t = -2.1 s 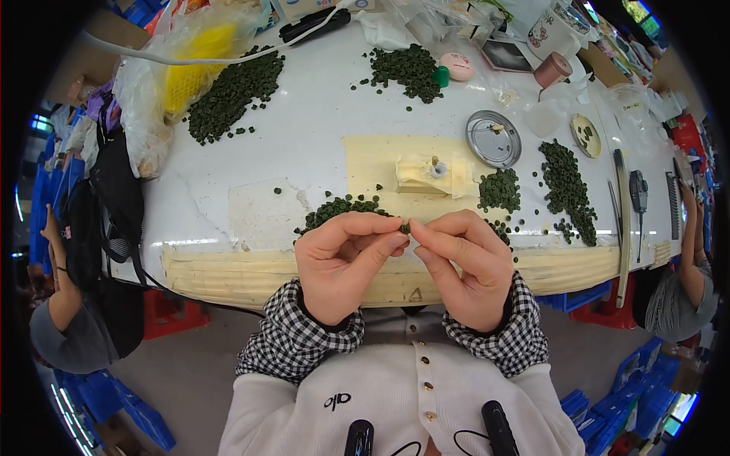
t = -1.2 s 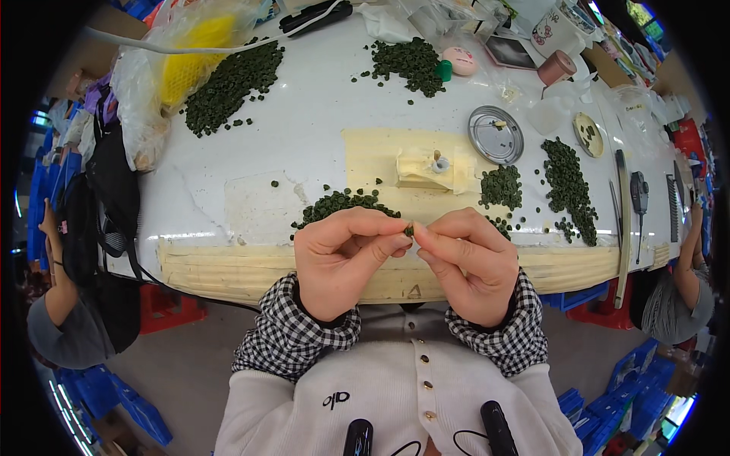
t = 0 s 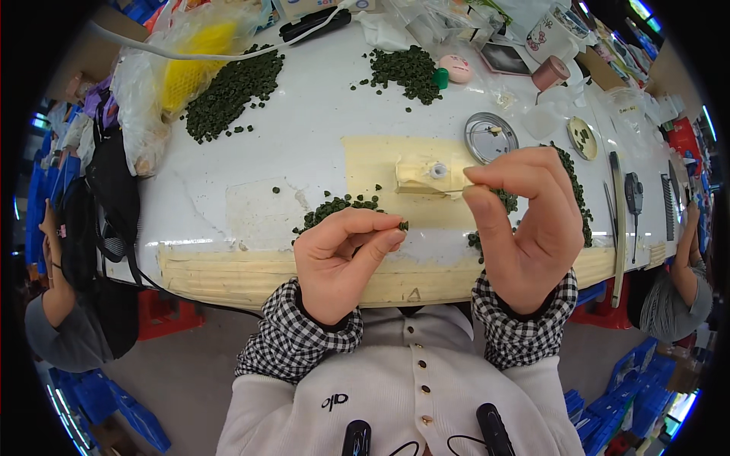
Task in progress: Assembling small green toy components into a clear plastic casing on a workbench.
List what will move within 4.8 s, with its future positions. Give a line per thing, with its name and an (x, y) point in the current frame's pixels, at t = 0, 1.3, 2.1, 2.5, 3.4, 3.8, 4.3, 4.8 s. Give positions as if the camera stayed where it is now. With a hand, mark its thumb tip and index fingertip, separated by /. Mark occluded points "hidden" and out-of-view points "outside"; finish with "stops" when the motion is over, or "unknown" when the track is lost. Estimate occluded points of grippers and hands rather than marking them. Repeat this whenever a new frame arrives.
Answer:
glue applicator needle with tan handle: (465, 189) hidden (435, 163) stops
right hand: (461, 187)/(475, 174) (444, 164)/(453, 152) (417, 236)/(417, 223) (416, 238)/(416, 225) (414, 247)/(408, 226) stops

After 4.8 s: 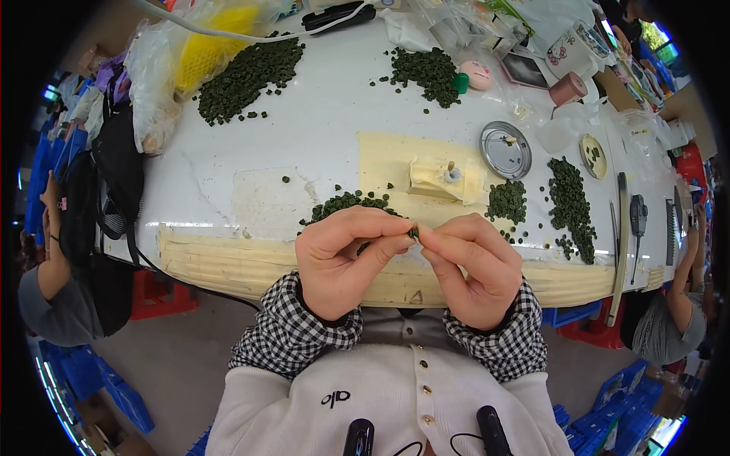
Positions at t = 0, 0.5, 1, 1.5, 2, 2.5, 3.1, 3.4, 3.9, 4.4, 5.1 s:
small green cone-shaped toy piece: (414, 233) (421, 241) (422, 239) (420, 241) (366, 200) hidden hidden hidden hidden hidden hidden
small green cone-shaped toy piece: hidden hidden hidden hidden hidden hidden (321, 210) (379, 241) (415, 243) (434, 251) (437, 256)
small green disc: hidden hidden hidden hidden hidden hidden hidden hidden (460, 244) (456, 255) (442, 256)
left hand: (399, 247)/(404, 227) (406, 251)/(411, 233) (408, 250)/(412, 233) (407, 251)/(412, 231) (349, 211)/(353, 194) (293, 218)/(294, 209) (309, 226)/(311, 212) (363, 255)/(374, 237) (405, 256)/(415, 236) (422, 265)/(430, 243) (422, 259)/(433, 246)

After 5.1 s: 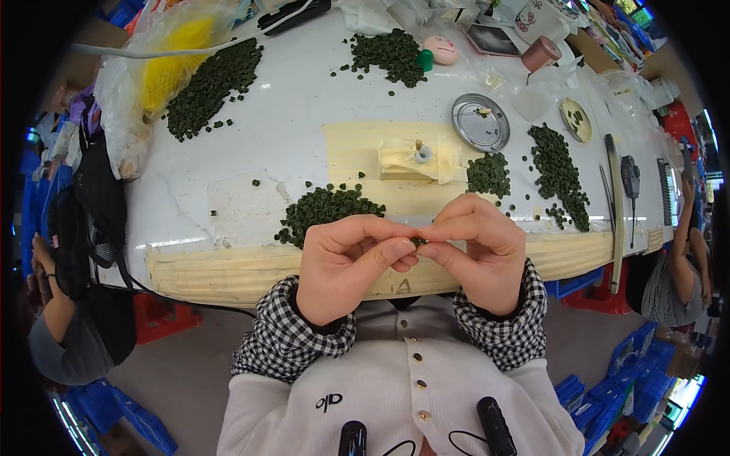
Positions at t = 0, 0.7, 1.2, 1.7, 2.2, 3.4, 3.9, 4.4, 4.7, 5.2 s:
glue applicator needle with tan handle: (419, 146) (419, 146) (419, 146) (419, 146) (419, 146) (419, 146) (418, 143) (421, 198) (415, 202) (446, 165)
small green cone-shaped toy piece: (416, 242) (415, 245) (391, 221) (392, 221) (395, 224) (392, 217) stops
left hand: (401, 247)/(412, 232) (403, 243)/(410, 240) (381, 229)/(385, 207) (384, 236)/(384, 213) (385, 238)/(389, 216) (382, 232)/(385, 210) stops
right hand: (423, 251)/(419, 228) (421, 253)/(414, 232) (410, 249)/(396, 213) (416, 251)/(401, 215) (416, 252)/(403, 218) (509, 172)/(508, 152) (427, 151)/(431, 139) (424, 196)/(428, 180) (409, 200)/(418, 191) (430, 171)/(439, 159)

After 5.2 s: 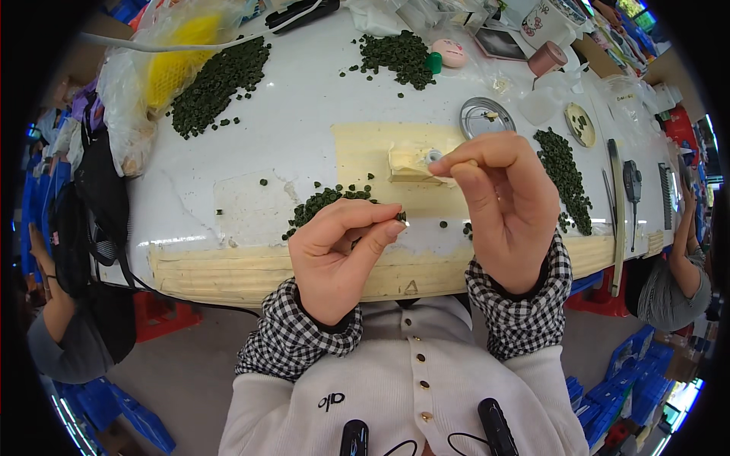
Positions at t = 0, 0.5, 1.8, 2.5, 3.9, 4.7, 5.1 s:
glue applicator needle with tan handle: (459, 169) (430, 152) stops
small green cone-shaped toy piece: (400, 215) (397, 214) (403, 228) (402, 225) (244, 190) stops
left hand: (391, 230)/(394, 208) (391, 230)/(391, 208) (394, 242)/(397, 222) (389, 239)/(392, 220) (397, 261)/(406, 243) (397, 268)/(403, 239) (396, 264)/(405, 236)
right hand: (443, 174)/(452, 163) (452, 166)/(454, 143) (428, 253)/(407, 222) (425, 253)/(410, 218) (424, 263)/(427, 248) (420, 266)/(415, 247) (426, 265)/(422, 243)

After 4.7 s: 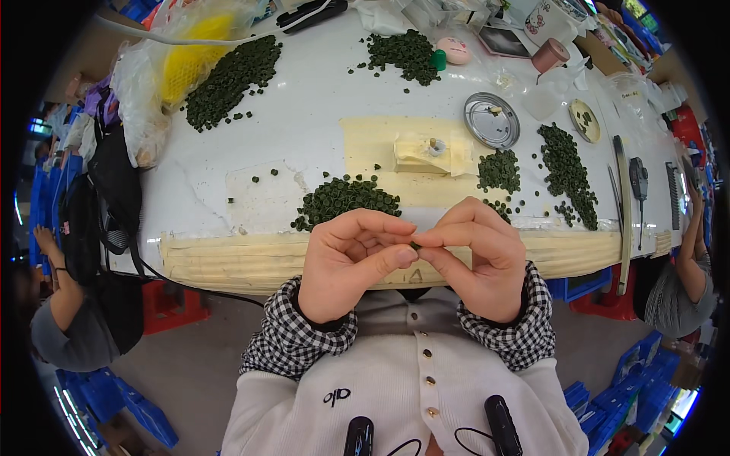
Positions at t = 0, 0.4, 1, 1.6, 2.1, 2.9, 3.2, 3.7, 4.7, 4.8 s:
small green cone-shaped toy piece: (415, 245) (408, 244) (380, 251) (253, 186) stops
small green cone-shaped toy piece: hidden hidden hidden hidden (300, 228) (387, 240) (409, 225) (412, 224) stops
small green disc: hidden hidden hidden hidden (483, 205) (448, 215) (429, 230) (428, 229) (422, 225) (422, 225)
left hand: (401, 255)/(407, 227) (400, 250)/(409, 223) (377, 255)/(377, 238) (272, 202)/(268, 194) (291, 231)/(288, 226) (368, 244)/(381, 227) (398, 233)/(409, 208) (403, 234)/(409, 213) stops
right hand: (424, 253)/(419, 233) (430, 252)/(425, 229) (434, 249)/(427, 234) (440, 246)/(433, 233) (494, 212)/(497, 201) (456, 226)/(461, 222) (436, 237)/(437, 223) (436, 236)/(432, 216) (428, 234)/(425, 215) (427, 234)/(424, 215)

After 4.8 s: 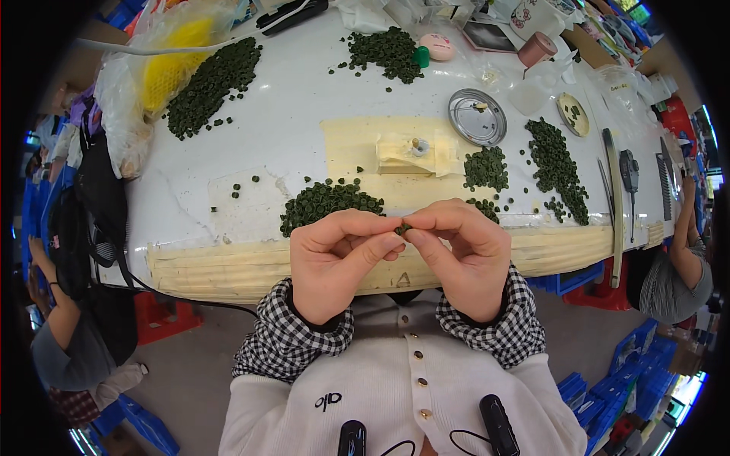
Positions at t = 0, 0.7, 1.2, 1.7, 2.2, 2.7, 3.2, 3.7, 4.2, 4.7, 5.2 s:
glue applicator needle with tan handle: (415, 142) (415, 142) (415, 142) (415, 142) (415, 142) (415, 142) (415, 142) (415, 139) (418, 187) (405, 190) (428, 133)
small green cone-shaped toy piece: (401, 229) (390, 225) (394, 225) (390, 223) (392, 225) (396, 227) (394, 224) (377, 197) (383, 202) stops
left hand: (389, 241)/(394, 221) (379, 235)/(384, 215) (383, 239)/(389, 217) (379, 234)/(383, 213) (380, 236)/(386, 217) (384, 240)/(390, 221) (381, 234)/(386, 212) (371, 209)/(371, 188) (375, 216)/(377, 192) unknown
right hand: (412, 237)/(409, 218) (406, 244)/(398, 223) (407, 245)/(399, 222) (405, 246)/(397, 222) (406, 247)/(395, 225) (411, 250)/(398, 226) (426, 226)/(425, 203) (426, 148)/(430, 134) (415, 186)/(424, 169) (412, 189)/(415, 174) (437, 132)/(448, 126)

